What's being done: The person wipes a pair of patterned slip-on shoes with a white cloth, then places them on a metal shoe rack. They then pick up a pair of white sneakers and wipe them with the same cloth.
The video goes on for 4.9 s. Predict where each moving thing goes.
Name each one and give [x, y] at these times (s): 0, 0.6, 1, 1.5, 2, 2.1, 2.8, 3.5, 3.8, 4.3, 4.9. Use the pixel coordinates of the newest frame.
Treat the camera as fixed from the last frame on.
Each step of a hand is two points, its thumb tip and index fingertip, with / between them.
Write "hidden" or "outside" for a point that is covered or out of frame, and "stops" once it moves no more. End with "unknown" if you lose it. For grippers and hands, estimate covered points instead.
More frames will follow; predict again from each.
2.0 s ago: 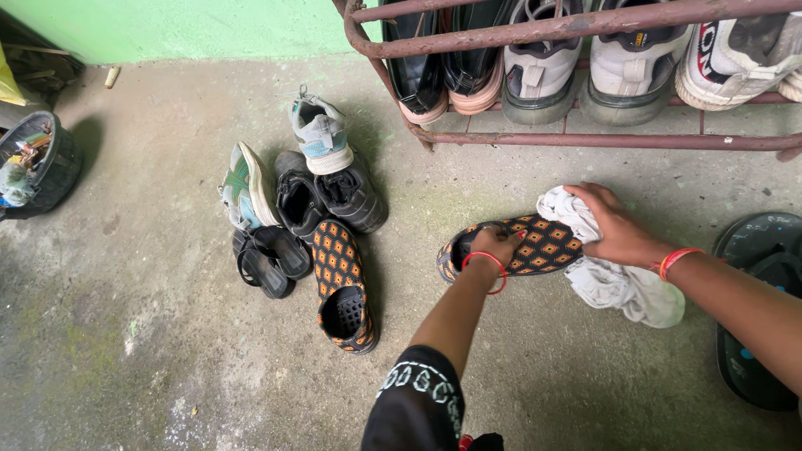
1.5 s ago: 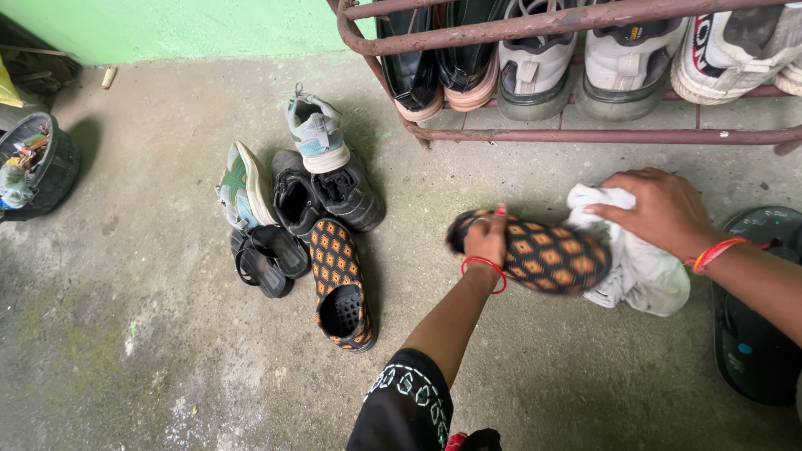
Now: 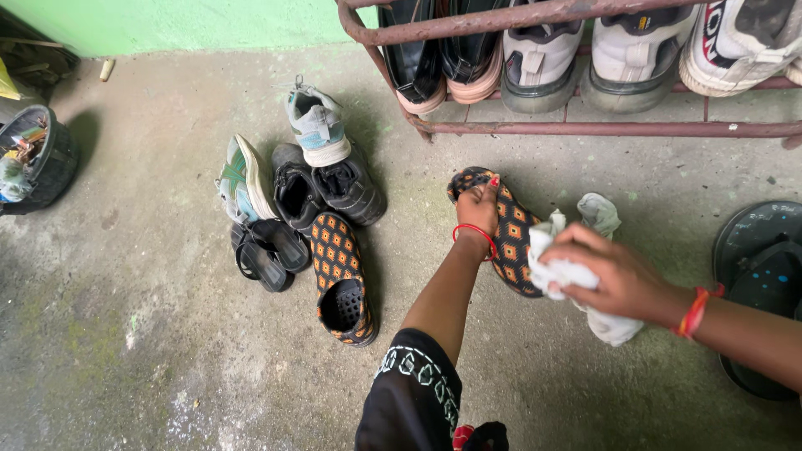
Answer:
black and orange patterned slip-on shoe: [506, 233] [537, 231] [520, 253] [514, 264] [513, 266] [507, 259] [512, 264] [514, 268] [517, 268] stops
white cloth: [584, 269] [603, 270] [593, 279] [594, 279] [584, 286] [592, 272] [581, 283] [579, 283] stops
left hand: [494, 181]/[496, 207] [518, 171]/[523, 185] [518, 213]/[515, 222] [531, 217]/[533, 218] [512, 231]/[514, 233] [508, 227]/[511, 230] [508, 226]/[512, 230] [489, 201]/[506, 221] [494, 203]/[515, 227] [501, 199]/[516, 225] [504, 189]/[517, 215]
right hand: [559, 291]/[542, 260] [567, 199]/[562, 186] [548, 238]/[545, 220] [559, 221]/[560, 202] [533, 241]/[530, 217] [521, 280]/[513, 258] [542, 240]/[536, 218] [526, 267]/[508, 246] [550, 242]/[521, 241] [561, 252]/[524, 243] [549, 263]/[529, 243]

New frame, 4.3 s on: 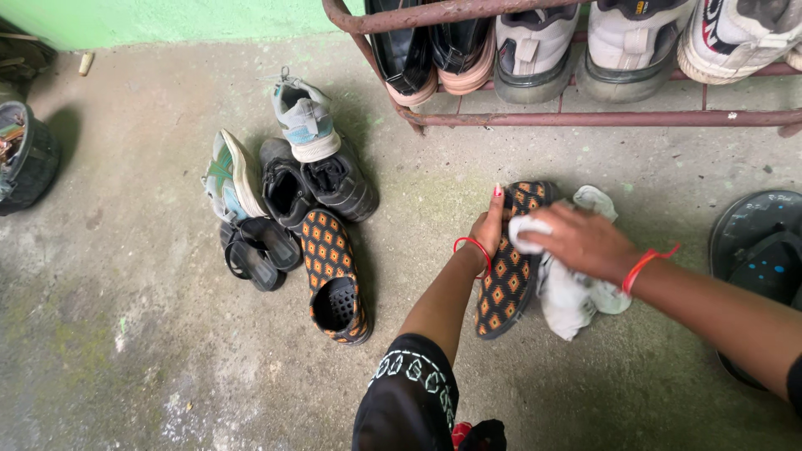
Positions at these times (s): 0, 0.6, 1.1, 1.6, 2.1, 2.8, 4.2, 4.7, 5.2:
black and orange patterned slip-on shoe: [511, 261] [516, 265] [518, 263] [541, 253] [540, 248] [526, 238] [520, 238] stops
white cloth: [571, 276] [570, 272] [588, 263] [611, 255] [615, 248] [627, 257] [630, 257] [623, 256] [632, 255]
left hand: [495, 189]/[512, 216] [499, 180]/[513, 205] [511, 164]/[526, 206] [539, 168]/[562, 191] [572, 215]/[551, 201] [579, 219]/[559, 174] [567, 223]/[549, 178] [568, 224]/[545, 179] [572, 225]/[552, 179]
right hand: [557, 242]/[520, 234] [545, 254]/[524, 235] [563, 213]/[547, 192] [591, 193]/[575, 167] [620, 181]/[619, 158] [609, 209]/[591, 176] [622, 205]/[603, 175] [607, 204]/[589, 173] [600, 193]/[575, 163]

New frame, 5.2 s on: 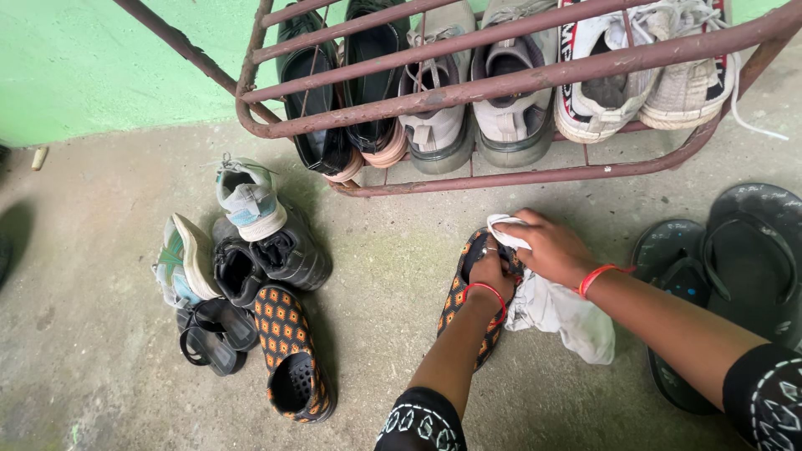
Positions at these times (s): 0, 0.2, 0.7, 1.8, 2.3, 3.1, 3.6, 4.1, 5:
black and orange patterned slip-on shoe: [467, 298] [466, 295] [466, 296] [499, 253] [478, 259] [482, 263] [481, 262] [511, 252] [479, 253]
white cloth: [559, 306] [558, 308] [559, 307] [569, 287] [562, 299] [564, 301] [574, 305] [570, 288] [544, 301]
left hand: [512, 278]/[487, 236] [509, 277]/[487, 238] [509, 277]/[484, 235] [527, 242]/[517, 253] [477, 221]/[479, 224] [478, 220]/[482, 223] [494, 217]/[497, 227] [503, 216]/[510, 233] [469, 215]/[467, 224]
right hand: [522, 251]/[495, 226] [538, 267]/[512, 243] [527, 261]/[501, 234] [566, 233]/[556, 201] [536, 275]/[515, 260] [522, 249]/[509, 238] [528, 267]/[521, 253] [547, 212]/[536, 213] [508, 240]/[504, 237]

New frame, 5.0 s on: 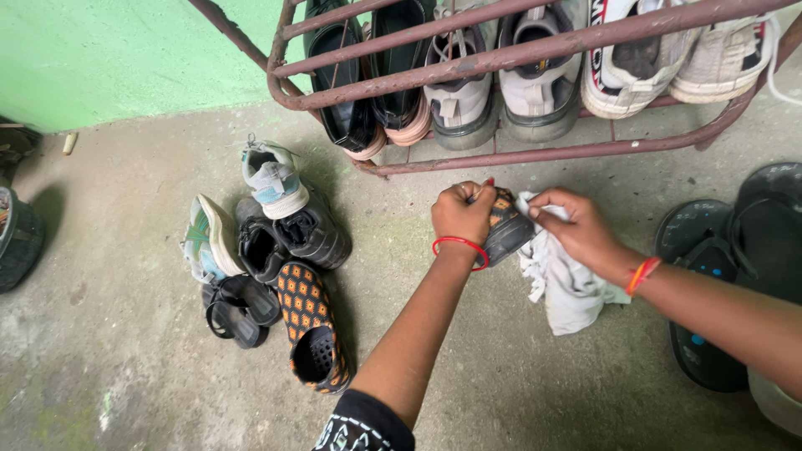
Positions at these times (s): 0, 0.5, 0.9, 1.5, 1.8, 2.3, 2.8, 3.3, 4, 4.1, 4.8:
black and orange patterned slip-on shoe: [499, 225] [491, 218] [483, 210] [478, 223] [486, 233] [464, 274] [469, 286] [475, 277] [478, 273] [479, 271] [487, 262]
white cloth: [564, 273] [555, 265] [555, 259] [544, 265] [547, 273] [544, 274] [544, 276] [544, 279] [550, 278] [551, 279] [545, 269]
left hand: [489, 187]/[487, 197] [481, 177]/[477, 197] [472, 170]/[470, 192] [470, 188]/[471, 203] [480, 200]/[476, 213] [472, 313]/[464, 300] [504, 317]/[465, 298] [496, 310]/[481, 294] [497, 304]/[483, 284] [496, 299]/[484, 282] [495, 273]/[485, 260]
right hand: [528, 213]/[524, 210] [524, 203]/[524, 197] [514, 200]/[511, 194] [513, 211]/[510, 208] [518, 215]/[519, 210] [512, 230]/[514, 224] [514, 237]/[508, 219] [523, 250]/[494, 234] [524, 246]/[504, 229] [530, 243]/[510, 224] [490, 228]/[477, 207]

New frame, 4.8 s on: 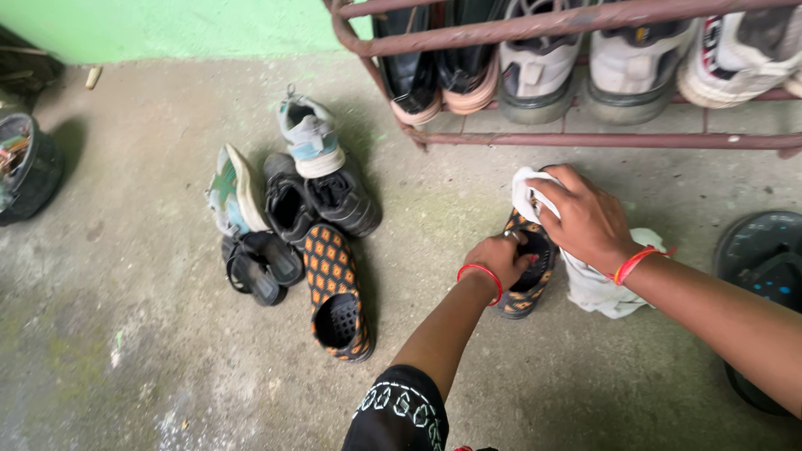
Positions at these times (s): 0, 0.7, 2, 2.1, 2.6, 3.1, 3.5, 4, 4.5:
black and orange patterned slip-on shoe: [529, 247] [524, 240] [524, 240] [524, 240] [493, 249] stops
black and orange patterned slip-on shoe: [335, 292] [335, 292] [378, 269] [381, 263] [382, 256] [397, 191] [426, 206] [524, 206] [569, 247]
white cloth: [599, 261] [591, 253] [591, 257] [598, 259] [588, 262] [589, 271] [586, 271] [663, 247] [661, 248]
left hand: [532, 259]/[521, 244] [408, 256]/[385, 240] [432, 247]/[394, 254] [434, 249]/[396, 247] [431, 263]/[396, 238] [442, 228]/[411, 184] [479, 217]/[438, 179] [580, 227]/[538, 174] [620, 302]/[586, 243]
right hand: [543, 210]/[531, 185] [487, 242]/[471, 217] [575, 210]/[578, 182] [579, 221]/[589, 190] [511, 248]/[516, 210] [526, 277]/[530, 235] [535, 289]/[523, 247] [640, 225]/[646, 203] [628, 195]/[639, 187]

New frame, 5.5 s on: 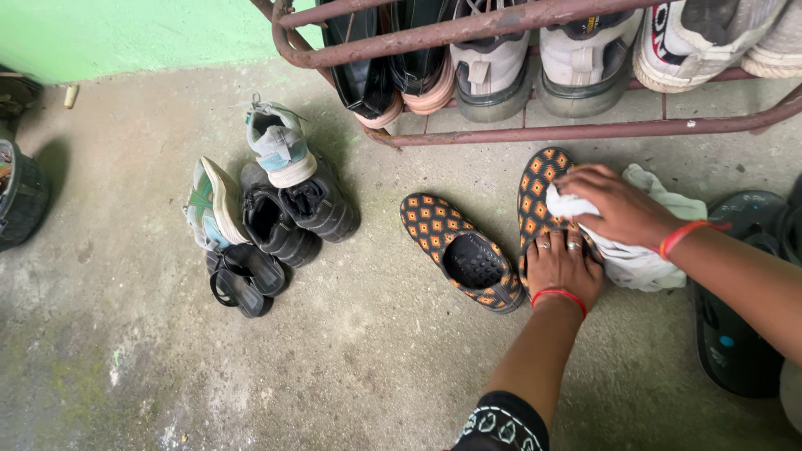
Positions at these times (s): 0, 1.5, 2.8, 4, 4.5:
black and orange patterned slip-on shoe: [551, 225] [546, 234] [537, 227] [548, 210] [553, 204]
white cloth: [639, 238] [623, 224] [630, 236] [649, 234] [645, 223]
left hand: [590, 260]/[569, 229] [585, 256]/[564, 243] [579, 254]/[557, 240] [518, 199]/[549, 197] [541, 193]/[544, 201]
right hand: [574, 219]/[562, 197] [533, 200]/[508, 194] [572, 220]/[546, 209] [571, 204]/[567, 169] [583, 256]/[564, 231]

